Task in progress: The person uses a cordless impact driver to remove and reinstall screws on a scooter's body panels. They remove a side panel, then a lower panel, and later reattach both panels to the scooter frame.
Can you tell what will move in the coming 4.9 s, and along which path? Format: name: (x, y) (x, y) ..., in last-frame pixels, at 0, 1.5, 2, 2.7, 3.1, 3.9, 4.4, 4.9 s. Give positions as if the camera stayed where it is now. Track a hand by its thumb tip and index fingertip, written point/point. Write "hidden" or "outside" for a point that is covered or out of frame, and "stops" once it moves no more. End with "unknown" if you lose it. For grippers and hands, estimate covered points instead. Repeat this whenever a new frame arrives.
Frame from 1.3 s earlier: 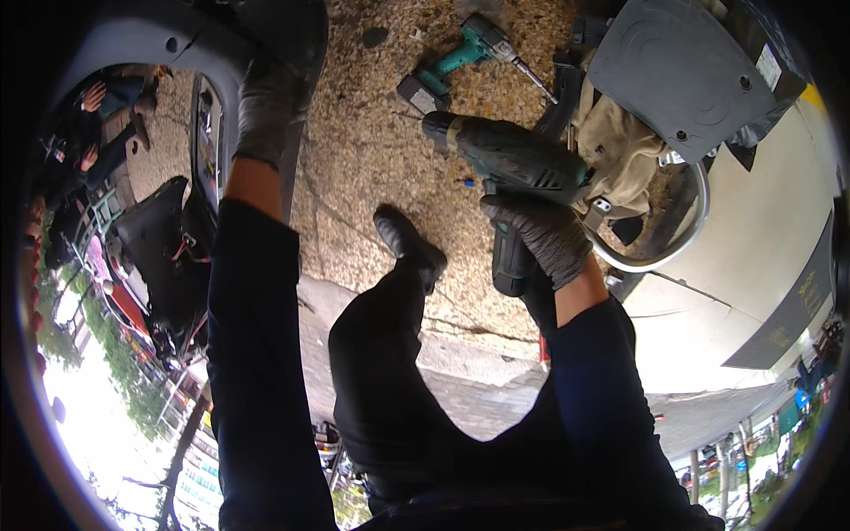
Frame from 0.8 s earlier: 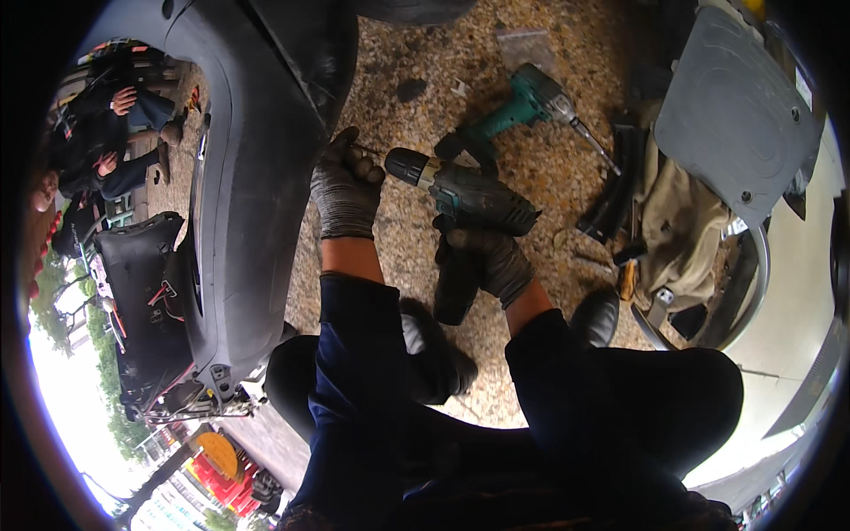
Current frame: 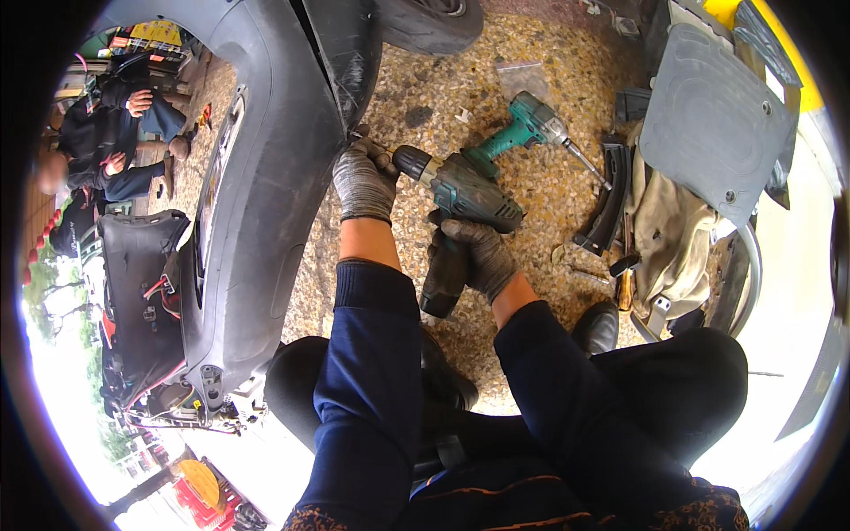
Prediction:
dark green cordless drill driver: (467, 196) (473, 187) (478, 180) (481, 178) (480, 179) (492, 186) (554, 201) (548, 206)
small dark fairing panel with pale inner side: (348, 53) (348, 53) (348, 53) (348, 53) (348, 53) (369, 40) (439, 114) (441, 130)
left hand: (373, 145)/(366, 129) (356, 137)/(365, 131) (356, 136)/(365, 131) (359, 140)/(367, 129) (358, 136)/(368, 132) (360, 138)/(372, 134) (413, 152)/(418, 151) (404, 172)/(404, 176)
right hand: (447, 227)/(434, 217) (460, 217)/(448, 210) (465, 213)/(455, 204) (469, 210)/(457, 201) (468, 209)/(456, 201) (486, 214)/(472, 204) (537, 208)/(529, 206) (532, 209)/(522, 211)

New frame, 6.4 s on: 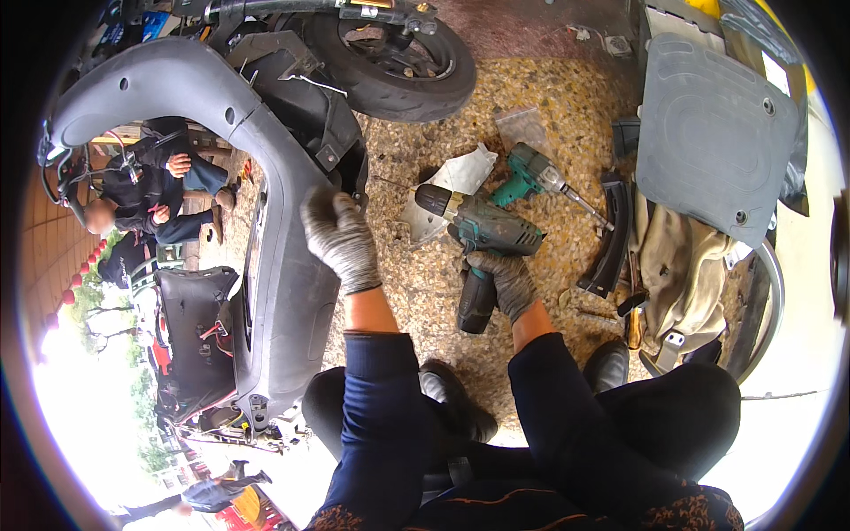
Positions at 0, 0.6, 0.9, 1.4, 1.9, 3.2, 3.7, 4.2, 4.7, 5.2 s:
dark green cordless drill driver: (491, 228) (484, 229) (482, 234) (474, 238) (470, 234) (447, 231) (447, 232) (447, 235) (427, 242) (438, 246)
left hand: (339, 192)/(322, 182) (324, 156)/(238, 148) (311, 151)/(236, 151) (311, 154)/(236, 150) (310, 181)/(270, 171) (289, 179)/(273, 167) (364, 203)/(366, 203) (378, 211)/(395, 204) (368, 221)/(380, 208) (362, 202)/(366, 192)
right hand: (470, 258)/(470, 241) (462, 260)/(462, 250) (458, 265)/(461, 255) (449, 271)/(454, 257) (445, 266)/(451, 255) (439, 250)/(442, 237) (436, 256)/(444, 238) (434, 257)/(443, 241) (432, 244)/(423, 244) (424, 279)/(433, 250)

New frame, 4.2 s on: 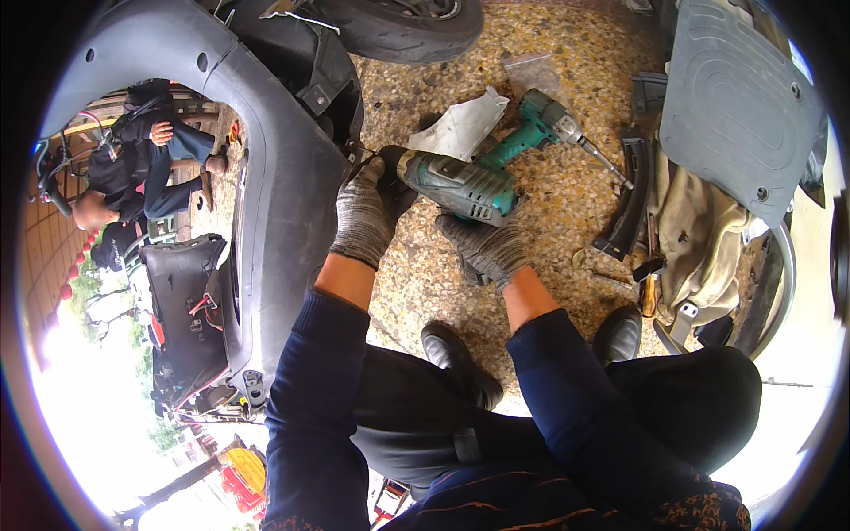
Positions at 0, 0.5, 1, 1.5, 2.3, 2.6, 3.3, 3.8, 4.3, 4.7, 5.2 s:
dark green cordless drill driver: (456, 186) (433, 193) (445, 197) (512, 186) (467, 243) (470, 272) stops
long dark grey scooter side panel: (292, 226) (292, 226) (292, 226) (292, 226) (292, 226) (292, 226) (304, 243) (310, 256) (312, 252) (317, 242) (301, 273)
left hand: (375, 160)/(394, 152) (364, 172)/(378, 157) (357, 152)/(361, 141) (397, 159)/(398, 162) (315, 230)/(331, 226) (286, 293)/(306, 272) (296, 337)/(318, 317) (293, 362)/(299, 359) (298, 366)/(300, 361) (300, 361)/(299, 343) (280, 373)/(280, 375)
right hand: (440, 211)/(449, 192) (438, 196)/(427, 195) (429, 236)/(438, 203) (496, 226)/(503, 195) (457, 272)/(455, 264) (454, 291)/(456, 292) (413, 207)/(429, 190) (333, 106)/(362, 91) (339, 110)/(360, 96) (346, 117)/(355, 103) (316, 113)/(341, 107)

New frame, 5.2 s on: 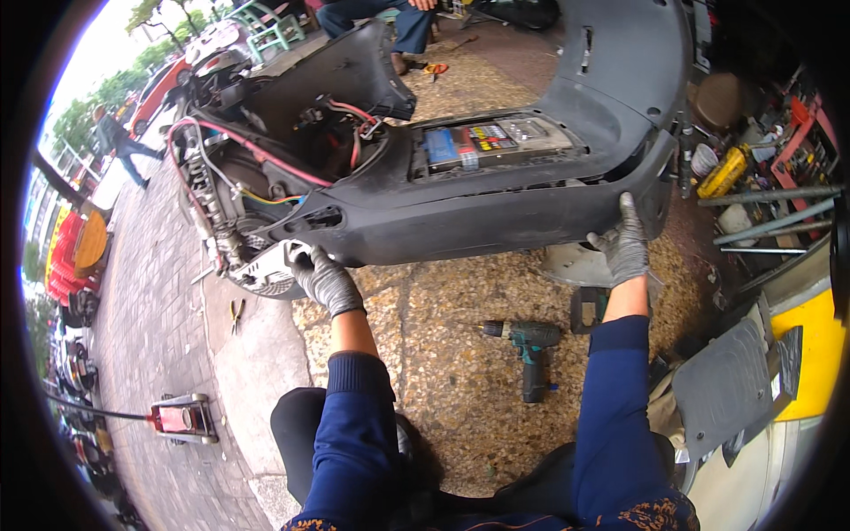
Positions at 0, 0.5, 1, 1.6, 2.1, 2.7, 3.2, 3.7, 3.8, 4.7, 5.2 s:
long dark grey scooter side panel: (478, 223) (474, 230) (475, 231) (469, 230) (479, 215) (482, 209) (495, 236) (489, 233) (488, 234) (475, 214) (481, 211)
left hand: (313, 243)/(302, 243) (319, 192)/(311, 191) (320, 211)/(308, 191) (306, 205)/(303, 196) (361, 216)/(352, 201) (369, 223)/(352, 211) (363, 215)/(349, 210) (363, 223)/(345, 224) (366, 223)/(346, 225) (350, 236)/(352, 220) (353, 239)/(351, 219)
right hand: (623, 192)/(611, 198) (628, 199)/(622, 200) (627, 196)/(621, 203) (636, 200)/(619, 198) (639, 184)/(633, 194) (637, 187)/(629, 192) (651, 220)/(633, 215) (632, 199)/(625, 205) (630, 199)/(623, 206) (639, 188)/(626, 195) (638, 175)/(626, 189)

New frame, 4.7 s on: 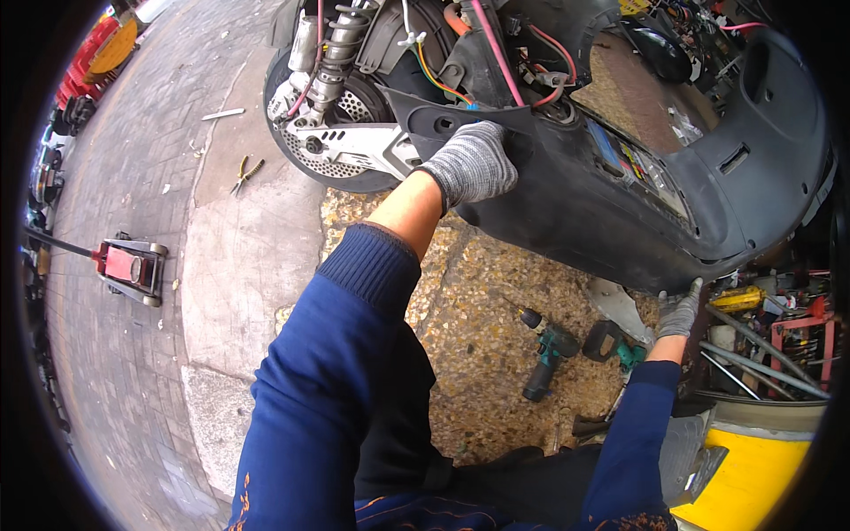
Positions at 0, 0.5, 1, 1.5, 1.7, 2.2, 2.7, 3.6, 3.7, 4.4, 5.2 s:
long dark grey scooter side panel: (578, 212) (577, 200) (597, 218) (612, 186) (610, 179) (607, 233) (576, 289) (682, 350) (684, 354) (657, 395) (640, 484)
left hand: (508, 174)/(505, 156) (509, 180)/(507, 155) (495, 144)/(486, 116) (493, 173)/(494, 139) (490, 170)/(491, 140) (498, 157)/(489, 122) (497, 163)/(476, 149) (543, 372)/(559, 342) (543, 377)/(560, 349) (560, 388)/(583, 372) (560, 353)/(561, 335)
right hand: (701, 277)/(685, 274) (709, 270)/(688, 270) (707, 276)/(686, 270) (703, 270)/(685, 270) (704, 263)/(695, 266) (701, 291)/(698, 293) (682, 335)/(684, 340) (746, 361)/(750, 344) (747, 370)/(753, 351) (723, 430)/(726, 422) (701, 490)/(702, 505)

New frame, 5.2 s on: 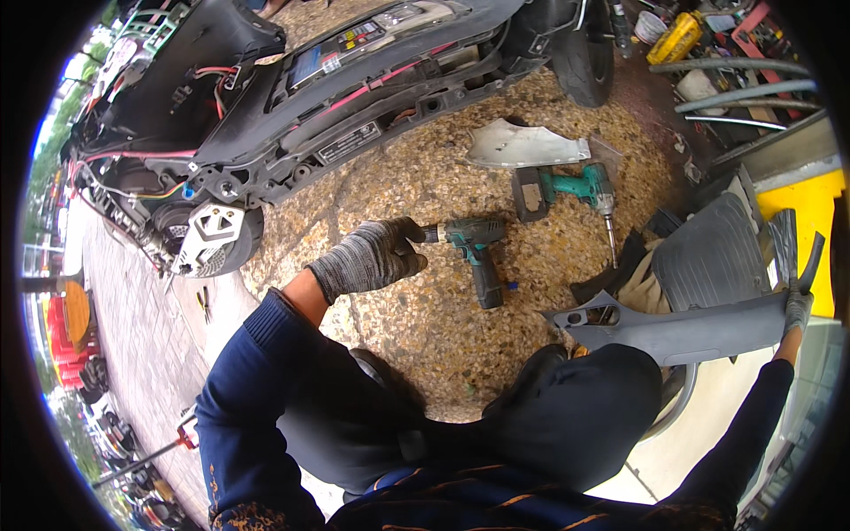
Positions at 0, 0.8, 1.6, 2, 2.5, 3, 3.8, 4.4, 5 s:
long dark grey scooter side panel: (691, 332) (620, 295) stops
left hand: (420, 265)/(420, 243) (456, 303)/(453, 272) (432, 335)/(433, 295) (419, 340)/(421, 300) (412, 335)/(416, 290) (409, 328)/(410, 290) (409, 320)/(411, 278) (405, 325)/(408, 279) (402, 327)/(405, 283)
right hand: (793, 276)/(805, 291) (728, 218)/(742, 214) (419, 143)/(422, 107) (415, 125)/(423, 112) (421, 120)/(425, 118) (420, 121)/(422, 114) (372, 140)/(404, 134) (398, 141)/(409, 132) (343, 179)/(347, 172)

